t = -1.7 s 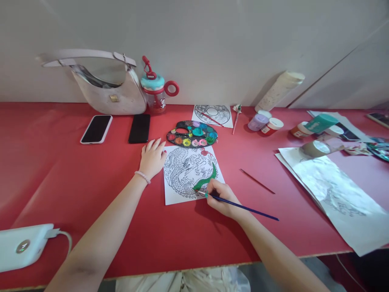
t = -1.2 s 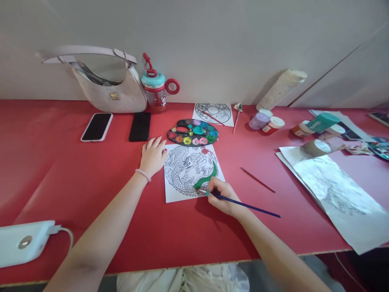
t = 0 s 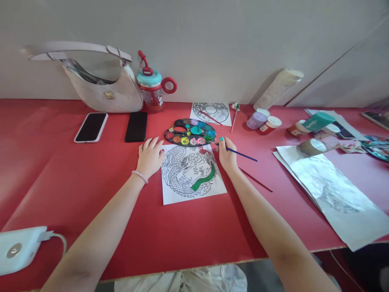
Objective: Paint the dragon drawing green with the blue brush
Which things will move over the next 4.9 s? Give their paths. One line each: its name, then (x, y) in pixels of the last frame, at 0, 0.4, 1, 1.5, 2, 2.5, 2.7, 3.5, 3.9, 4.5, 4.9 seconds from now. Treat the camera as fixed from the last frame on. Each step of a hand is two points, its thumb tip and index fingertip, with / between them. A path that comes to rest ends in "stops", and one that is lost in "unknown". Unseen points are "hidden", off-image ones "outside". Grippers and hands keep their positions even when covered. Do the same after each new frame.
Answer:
blue paintbrush: (235, 152) (235, 152) (235, 152) (235, 151) (235, 152) (236, 152) (236, 152) (236, 154) (236, 160) (254, 194) (248, 186)
right hand: (220, 137)/(217, 146) (219, 138)/(216, 146) (219, 137)/(217, 146) (219, 138)/(217, 146) (218, 139)/(218, 147) (219, 140)/(218, 148) (220, 141)/(218, 148) (218, 142)/(218, 148) (217, 146)/(218, 151) (221, 174)/(224, 181) (218, 172)/(222, 181)

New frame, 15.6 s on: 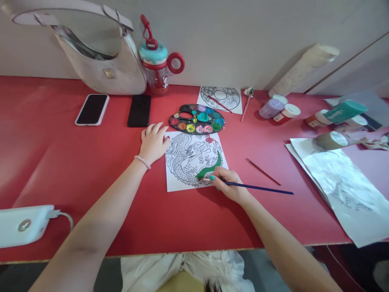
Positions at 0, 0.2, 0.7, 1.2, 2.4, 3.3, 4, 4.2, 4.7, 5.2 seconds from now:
blue paintbrush: (247, 186) (250, 189) (242, 145) (241, 143) (243, 143) (243, 143) (242, 144) stops
right hand: (210, 176)/(218, 185) (213, 171)/(216, 175) (225, 133)/(227, 132) (224, 133)/(228, 133) (224, 134)/(227, 135) (225, 135)/(228, 135) (224, 136)/(226, 136) (224, 136)/(226, 135) (223, 136)/(224, 134) (222, 137)/(222, 136)

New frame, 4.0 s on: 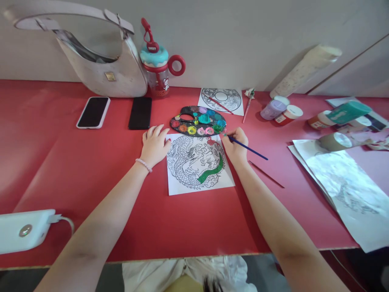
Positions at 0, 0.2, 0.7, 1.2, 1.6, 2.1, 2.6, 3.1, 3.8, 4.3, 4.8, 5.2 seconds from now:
blue paintbrush: (244, 146) (244, 144) (244, 145) (242, 146) (243, 148) (240, 148) (240, 147) (242, 148) (244, 145) (243, 144) (251, 146) (257, 143)
right hand: (225, 138)/(228, 138) (225, 138)/(228, 137) (225, 138)/(226, 136) (224, 139)/(224, 138) (226, 140)/(225, 141) (224, 140)/(220, 141) (225, 139)/(218, 140) (225, 140)/(218, 142) (227, 138)/(220, 139) (226, 139)/(219, 138) (231, 138)/(225, 137) (236, 138)/(236, 138)

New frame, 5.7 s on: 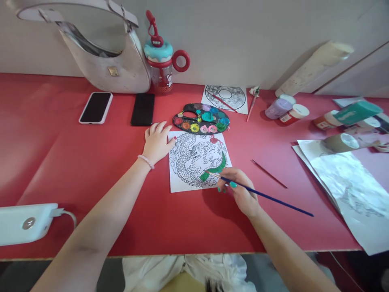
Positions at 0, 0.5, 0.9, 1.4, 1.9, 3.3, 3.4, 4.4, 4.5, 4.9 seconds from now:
blue paintbrush: (260, 193) (251, 206) (253, 200) stops
right hand: (229, 181)/(219, 176) (209, 184)/(211, 188) (210, 180)/(219, 188) stops

